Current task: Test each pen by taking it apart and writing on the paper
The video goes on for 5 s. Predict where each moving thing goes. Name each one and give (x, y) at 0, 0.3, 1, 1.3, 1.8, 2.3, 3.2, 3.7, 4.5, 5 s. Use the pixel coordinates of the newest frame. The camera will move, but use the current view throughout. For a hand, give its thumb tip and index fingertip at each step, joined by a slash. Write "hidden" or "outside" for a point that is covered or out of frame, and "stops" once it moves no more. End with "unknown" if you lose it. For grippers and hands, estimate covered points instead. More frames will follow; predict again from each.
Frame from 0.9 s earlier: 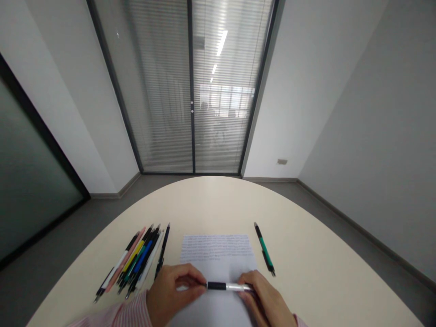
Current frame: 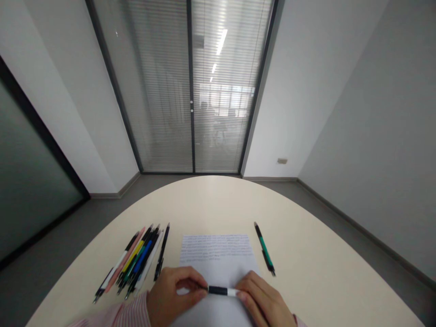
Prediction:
white pen with black grip: (233, 292) (233, 293) (233, 293) (233, 294) (237, 291) (250, 254) (245, 244) (241, 257) (240, 251) (240, 251)
left hand: (203, 293)/(206, 290) (203, 294)/(206, 291) (203, 292)/(206, 289) (203, 291)/(206, 289) (202, 292)/(205, 289) (207, 318)/(205, 314) (201, 320)/(203, 319) (205, 320)/(203, 318) (202, 321)/(205, 320) (202, 322)/(205, 321)
right hand: (241, 297)/(234, 297) (241, 297)/(236, 300) (241, 299)/(239, 300) (239, 299)/(240, 294) (246, 296)/(243, 280) (266, 222)/(264, 244) (250, 224)/(228, 228) (218, 248)/(227, 256) (220, 248)/(229, 258) (222, 249)/(229, 258)

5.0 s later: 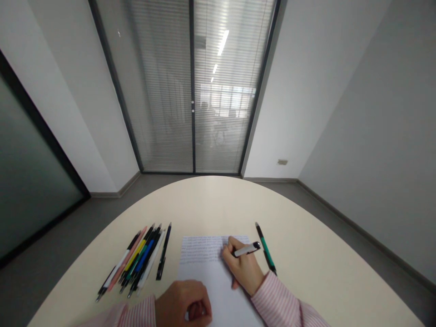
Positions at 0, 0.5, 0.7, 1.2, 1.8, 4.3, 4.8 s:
white pen with black grip: (242, 251) (250, 250) (257, 254) (247, 274) (260, 273) (268, 247) (268, 247)
dark navy pen (barrel): (164, 251) (164, 251) (164, 251) (164, 251) (164, 251) (167, 233) (172, 245)
left hand: (204, 321)/(207, 320) (203, 320)/(206, 318) (204, 322)/(206, 319) (201, 320)/(205, 318) (203, 324)/(206, 321) (173, 247)/(178, 248) (168, 247)/(177, 236)
right hand: (223, 249)/(231, 258) (223, 243)/(232, 253) (231, 239)/(228, 251) (276, 243)/(249, 252) (275, 240)/(264, 250) unknown

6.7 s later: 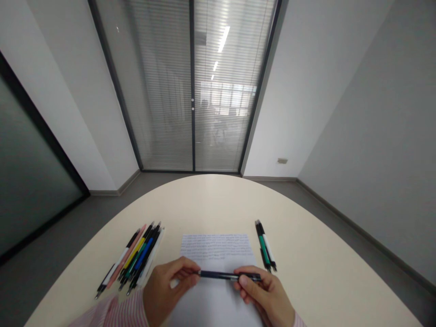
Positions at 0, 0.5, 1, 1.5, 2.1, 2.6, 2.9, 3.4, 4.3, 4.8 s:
dark navy pen (barrel): (228, 276) (227, 278) (228, 276) (228, 275) (229, 275) (229, 274) (229, 275) (229, 275) (241, 297) (255, 311)
small metal pen tip cone: hidden hidden hidden hidden hidden hidden hidden hidden (206, 294) (211, 309)
left hand: (197, 277)/(199, 275) (196, 274)/(199, 282) (198, 279)/(201, 271) (197, 277)/(198, 278) (196, 280)/(198, 267) (193, 276)/(186, 278) (190, 279)/(181, 280) (195, 279)/(195, 282) (205, 303)/(204, 304) (208, 311)/(210, 310)
right hand: (238, 277)/(235, 274) (237, 277)/(234, 275) (238, 275)/(235, 273) (239, 274)/(236, 273) (239, 273)/(236, 272) (240, 273)/(236, 271) (241, 273)/(237, 271) (239, 274)/(236, 273) (231, 301)/(230, 296) (232, 316)/(226, 313)

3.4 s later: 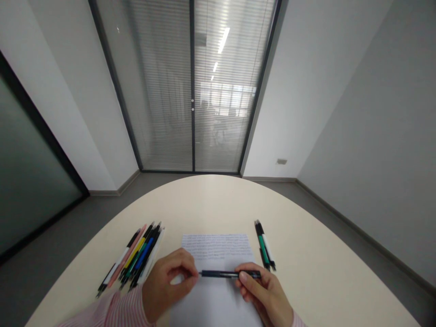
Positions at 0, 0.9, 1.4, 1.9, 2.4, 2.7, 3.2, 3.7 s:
dark navy pen (barrel): (229, 274) (241, 296) (254, 310) (256, 313) (259, 309) (263, 292) (262, 293) (256, 301)
small metal pen tip cone: hidden (206, 292) (211, 307) (213, 319) (212, 314) (205, 295) (196, 269) (196, 269)
left hand: (195, 278)/(196, 281) (205, 302)/(204, 303) (208, 310)/(210, 309) (209, 322)/(215, 320) (207, 315)/(212, 309) (191, 274)/(200, 278) (193, 273)/(203, 259) (210, 309)/(212, 313)
right hand: (239, 273)/(236, 272) (230, 300)/(230, 295) (231, 314)/(226, 311) (231, 325)/(233, 315) (237, 312)/(241, 304) (238, 288)/(243, 288) (235, 292)/(239, 286) (232, 316)/(236, 304)

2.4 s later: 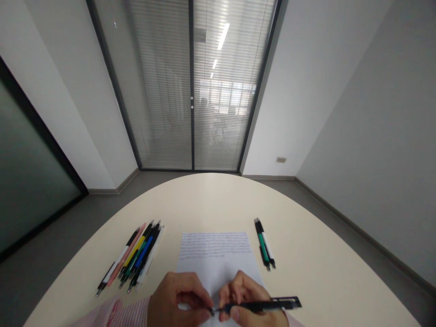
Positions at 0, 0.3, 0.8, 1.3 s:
dark navy pen (barrel): (259, 306) (263, 290) (261, 290) (256, 299)
small metal pen tip cone: (212, 312) (205, 293) (195, 268) (195, 268)
left hand: (207, 312)/(211, 306) (191, 272)/(199, 276) (193, 271)/(203, 257) (210, 307)/(212, 311)
right hand: (236, 310)/(241, 302) (238, 286)/(243, 285) (235, 289)/(239, 283) (231, 314)/(236, 301)

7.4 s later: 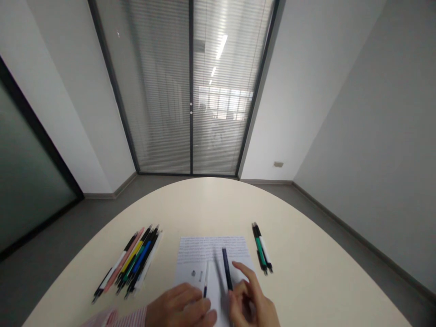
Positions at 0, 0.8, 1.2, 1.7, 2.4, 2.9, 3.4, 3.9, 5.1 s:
small pen spring: (200, 275) (200, 275) (200, 275) (200, 275) (200, 275) (200, 275) (198, 269) (195, 262) (196, 273)
pen ink refill: (205, 291) (183, 253) (183, 252) (184, 254) (194, 274) (200, 270) (203, 264) (201, 268) (197, 275)
left hand: (210, 312)/(214, 311) (177, 248)/(175, 247) (176, 248)/(173, 244) (177, 250)/(174, 247) (194, 274)/(194, 268) (194, 278)/(199, 270) (193, 278)/(201, 277) (190, 261)/(191, 261) (189, 272)/(190, 273)
right hand: (231, 289)/(233, 265) (236, 285)/(230, 282) (235, 288)/(227, 285) (235, 286)/(227, 283) (231, 292)/(221, 285) stops

